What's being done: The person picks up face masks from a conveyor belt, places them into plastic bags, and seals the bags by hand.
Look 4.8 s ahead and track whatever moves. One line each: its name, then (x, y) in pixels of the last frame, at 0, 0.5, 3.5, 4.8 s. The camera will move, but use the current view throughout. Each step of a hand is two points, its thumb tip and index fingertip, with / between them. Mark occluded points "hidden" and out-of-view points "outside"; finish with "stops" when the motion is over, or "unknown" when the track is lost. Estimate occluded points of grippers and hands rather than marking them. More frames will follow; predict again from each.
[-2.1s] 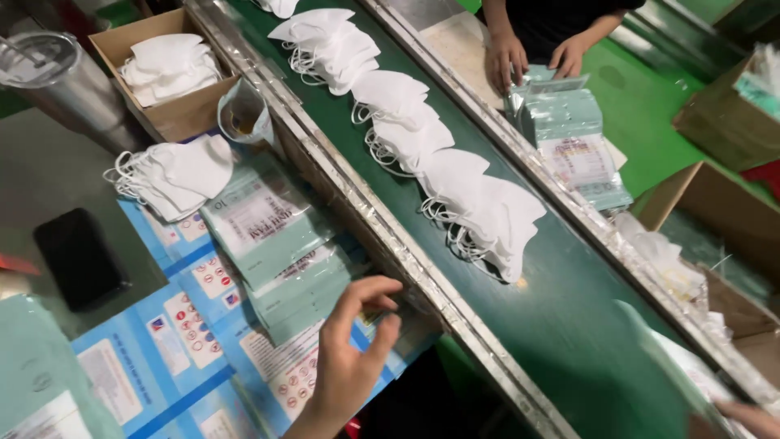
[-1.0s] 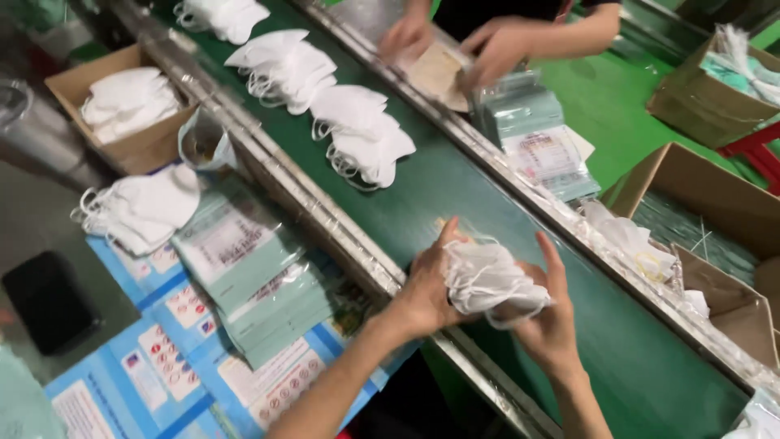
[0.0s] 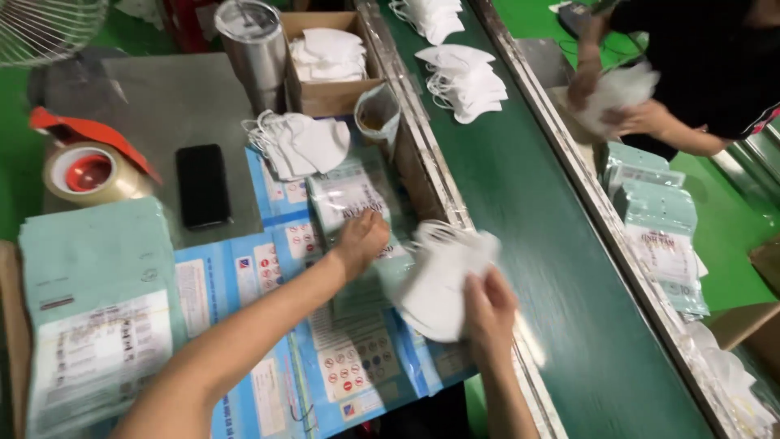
stack of white face masks: (444, 280) (418, 264) hidden hidden
green plastic mask bag: (353, 213) (364, 206) (532, 361) (526, 370)
left hand: (369, 241)/(377, 234) (394, 243)/(395, 230) (469, 330)/(471, 319) (531, 381)/(514, 364)
right hand: (474, 280)/(466, 273) (439, 253)/(428, 245) (555, 365)/(555, 359) (507, 394)/(530, 378)

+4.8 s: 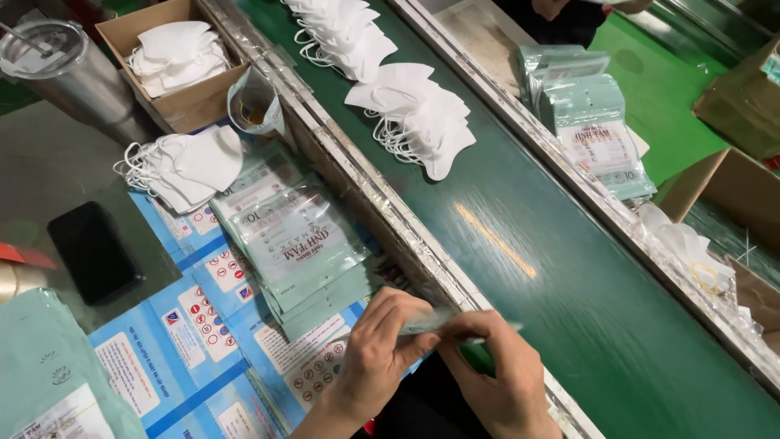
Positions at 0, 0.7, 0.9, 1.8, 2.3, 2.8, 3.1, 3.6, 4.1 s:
green plastic mask bag: (439, 324) (459, 341) (476, 349) (762, 412) (762, 412) hidden hidden hidden hidden
stack of white face masks: (414, 117) (414, 117) (414, 117) (471, 213) (540, 275) (537, 273) (532, 259) (357, 282) (365, 300)
green plastic mask bag: (294, 244) (294, 244) (294, 244) (294, 244) (294, 244) (294, 244) (294, 244) (296, 242) (311, 268)
left hand: (444, 335)/(428, 322) (429, 326)/(429, 335) (465, 344)/(464, 346) (471, 260)/(477, 202) (513, 305)/(512, 216) (527, 291)/(512, 228) (379, 275)/(379, 258) (316, 271)/(323, 262) (318, 306)/(310, 311)
right hand: (438, 348)/(450, 327) (515, 315)/(511, 311) (500, 348)/(506, 335) (519, 250)/(500, 216) (531, 307)/(597, 235) (552, 290)/(573, 249) (555, 272)/(559, 252) (376, 277)/(373, 269) (358, 289)/(368, 272)

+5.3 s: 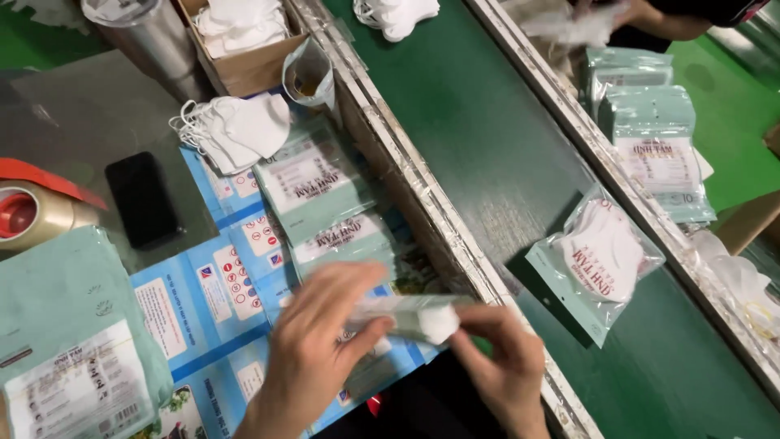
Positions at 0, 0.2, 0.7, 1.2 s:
stack of white face masks: (424, 323) (423, 332) (420, 354) hidden
green plastic mask bag: (400, 317) (427, 316) (424, 335) (467, 328)
left hand: (395, 316)/(395, 288) (407, 315)/(411, 303) (376, 308)/(379, 309) (438, 331)/(435, 321)
right hand: (447, 331)/(452, 311) (459, 323)/(460, 307) (491, 299)/(490, 300) (500, 330)/(495, 313)

